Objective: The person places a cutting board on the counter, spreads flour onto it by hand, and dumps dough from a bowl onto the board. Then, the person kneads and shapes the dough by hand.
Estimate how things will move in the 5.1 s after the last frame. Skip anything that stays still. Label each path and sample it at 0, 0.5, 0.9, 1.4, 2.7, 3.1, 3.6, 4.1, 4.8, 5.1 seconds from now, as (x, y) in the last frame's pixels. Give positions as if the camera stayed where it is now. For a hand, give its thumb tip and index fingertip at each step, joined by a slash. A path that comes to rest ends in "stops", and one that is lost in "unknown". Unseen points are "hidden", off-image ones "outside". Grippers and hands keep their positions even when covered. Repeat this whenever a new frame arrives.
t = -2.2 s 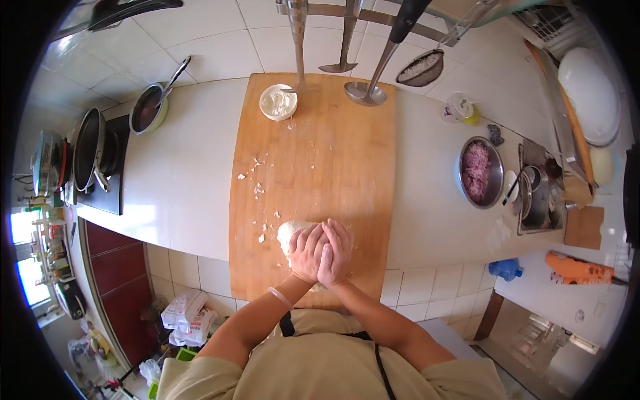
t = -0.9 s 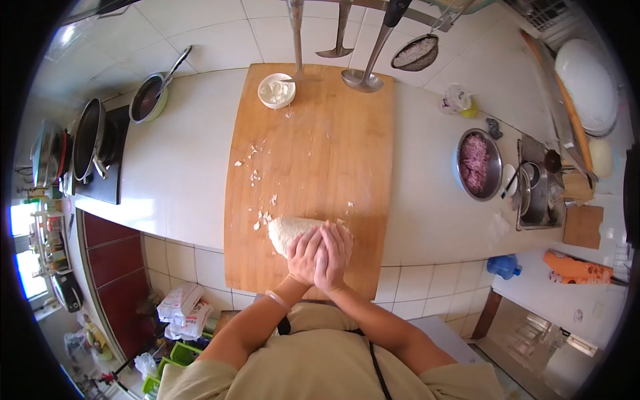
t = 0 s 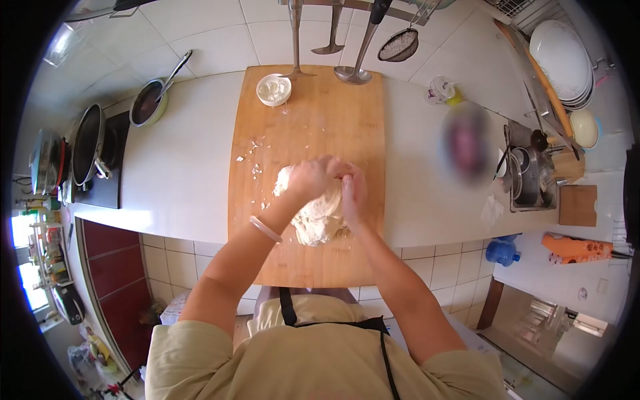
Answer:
white dough lump: (318, 205) (301, 220) (292, 188) (298, 208) (286, 180) (279, 181) (324, 201) (332, 204) (381, 195) (343, 200)
left hand: (336, 162)/(327, 154) (316, 235)/(307, 217) (305, 195)/(297, 181) (299, 166)/(292, 156) (289, 136)/(287, 134) (238, 157)/(230, 138) (278, 145)/(278, 122) (301, 149)/(307, 126) (271, 198)/(272, 169) (307, 200)/(298, 175)
right hand: (344, 176)/(343, 165) (314, 234)/(313, 215) (303, 191)/(303, 175) (301, 178)/(301, 170) (303, 142)/(306, 139) (294, 204)/(278, 173) (338, 214)/(338, 186) (344, 219)/(347, 195) (392, 199)/(394, 187) (356, 203)/(358, 195)

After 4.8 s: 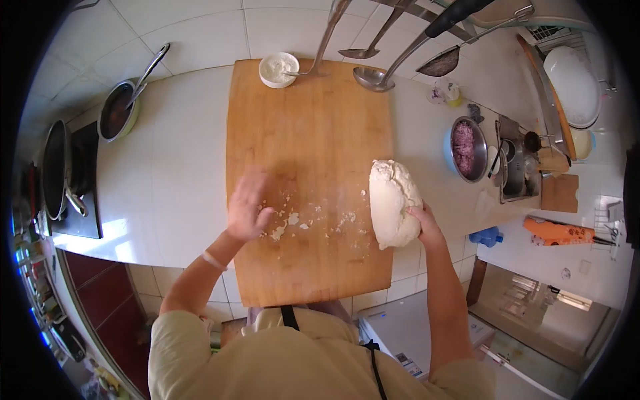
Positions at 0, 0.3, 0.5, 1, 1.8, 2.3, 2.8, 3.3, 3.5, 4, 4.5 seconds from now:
white dough lump: (394, 204) (357, 212) (332, 229) (319, 245) (313, 235) (319, 263) (314, 221) (317, 242) (317, 258) (311, 221) (318, 210)
left hand: (283, 220)/(282, 187) (325, 220)/(311, 191) (298, 206)/(293, 184) (326, 228)/(308, 200) (314, 188)/(294, 161) (341, 257)/(332, 241) (334, 197)/(329, 183) (316, 197)/(304, 202) (320, 244)/(312, 235) (322, 217)/(312, 200) (313, 177)/(306, 179)
right hand: (408, 210)/(405, 195) (373, 217)/(370, 205) (345, 236)/(342, 222) (316, 216)/(326, 195) (330, 181)/(316, 187) (335, 253)/(328, 238) (335, 192)/(329, 178) (342, 205)/(338, 190) (324, 240)/(321, 228) (329, 212)/(320, 197) (321, 166)/(321, 170)

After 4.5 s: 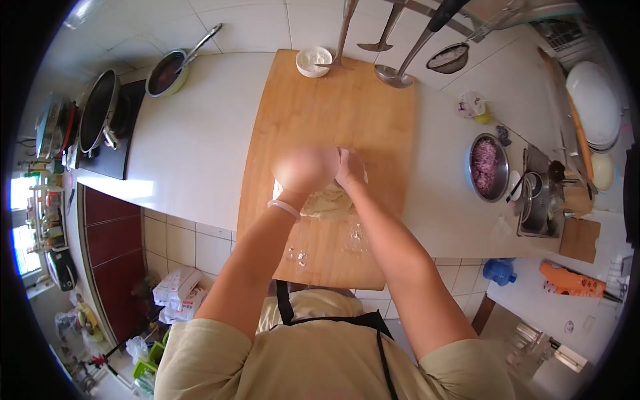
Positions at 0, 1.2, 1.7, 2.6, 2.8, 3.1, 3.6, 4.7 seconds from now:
white dough lump: (324, 190) (308, 199) (292, 237) (286, 190) (278, 187) (287, 182) (349, 155) (334, 163)
left hand: (325, 157)/(319, 159) (307, 172)/(306, 163) (282, 233)/(281, 218) (277, 154)/(276, 146) (249, 151)/(251, 139) (255, 208)/(233, 186) (324, 184)/(326, 148) (371, 233)/(376, 204)
right hand: (335, 148)/(335, 154) (320, 172)/(320, 162) (287, 235)/(290, 217) (298, 153)/(300, 147) (277, 188)/(276, 169) (286, 206)/(267, 174) (354, 162)/(358, 132) (401, 198)/(397, 190)

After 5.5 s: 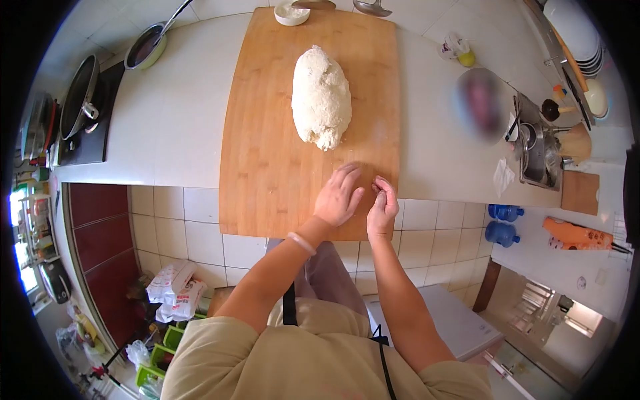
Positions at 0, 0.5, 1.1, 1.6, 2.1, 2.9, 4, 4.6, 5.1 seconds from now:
white dough lump: (321, 98) (321, 98) (321, 98) (320, 96) (323, 128) (324, 118) (322, 111) (313, 140) (314, 119)
left hand: (357, 189)/(357, 169) (317, 233)/(333, 239) (318, 243)/(317, 251) (285, 109)/(288, 122) (349, 109)/(336, 119) (336, 101)/(331, 102) (267, 66)/(290, 65) (326, 86)/(320, 85) (323, 93)/(320, 80)
right hand: (380, 189)/(374, 180) (327, 203)/(316, 203) (342, 216)/(334, 213) (331, 109)/(335, 108) (355, 158)/(362, 151) (410, 129)/(411, 123) (300, 119)/(304, 99) (331, 86)/(325, 88) (330, 87)/(328, 82)

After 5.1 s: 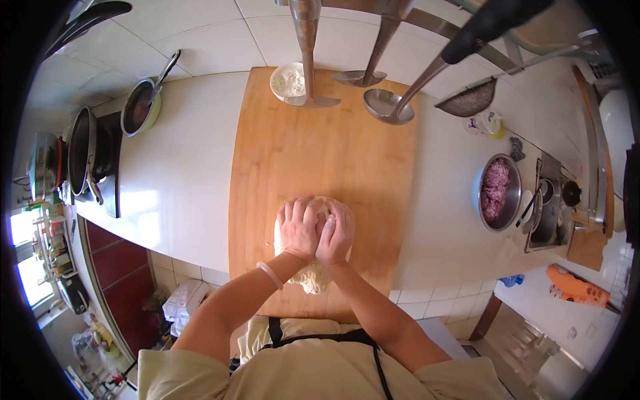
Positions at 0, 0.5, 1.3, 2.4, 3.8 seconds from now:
white dough lump: (313, 243) (310, 254) (309, 235) (284, 247) (269, 244)
left hand: (323, 216)/(320, 202) (319, 200)/(312, 193) (337, 237)/(334, 220) (282, 261)/(278, 241) (258, 247)/(253, 227)
right hand: (330, 216)/(328, 204) (332, 204)/(323, 207) (339, 230)/(338, 208) (283, 265)/(280, 239) (263, 247)/(263, 229)

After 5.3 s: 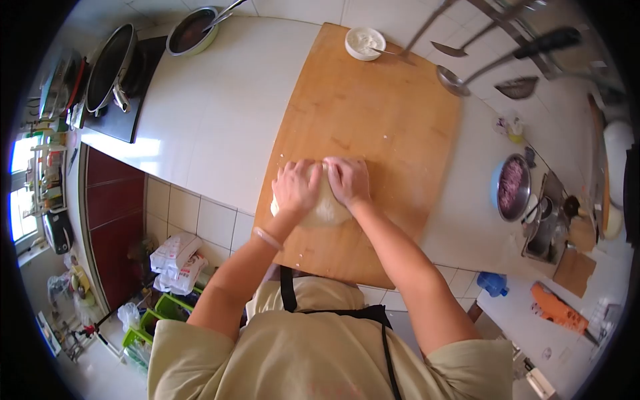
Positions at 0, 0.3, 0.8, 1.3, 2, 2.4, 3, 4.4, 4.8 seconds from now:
white dough lump: (320, 197) (320, 198) (320, 198) (316, 200) (356, 217) (357, 219) (351, 224) (333, 237) (338, 222)
left hand: (319, 172)/(311, 163) (294, 169)/(293, 160) (343, 281)/(353, 255) (355, 209)/(370, 196) (356, 208)/(343, 190) (382, 200)/(376, 173) (391, 171)/(377, 167) (371, 238)/(366, 224) (367, 227)/(365, 208)
right hand: (327, 169)/(326, 161) (373, 201)/(377, 191) (397, 260)/(412, 246) (370, 222)/(384, 210) (381, 214)/(396, 202) (389, 192)/(393, 182) (404, 191)/(391, 191) (374, 229)/(380, 211) (357, 229)/(358, 205)

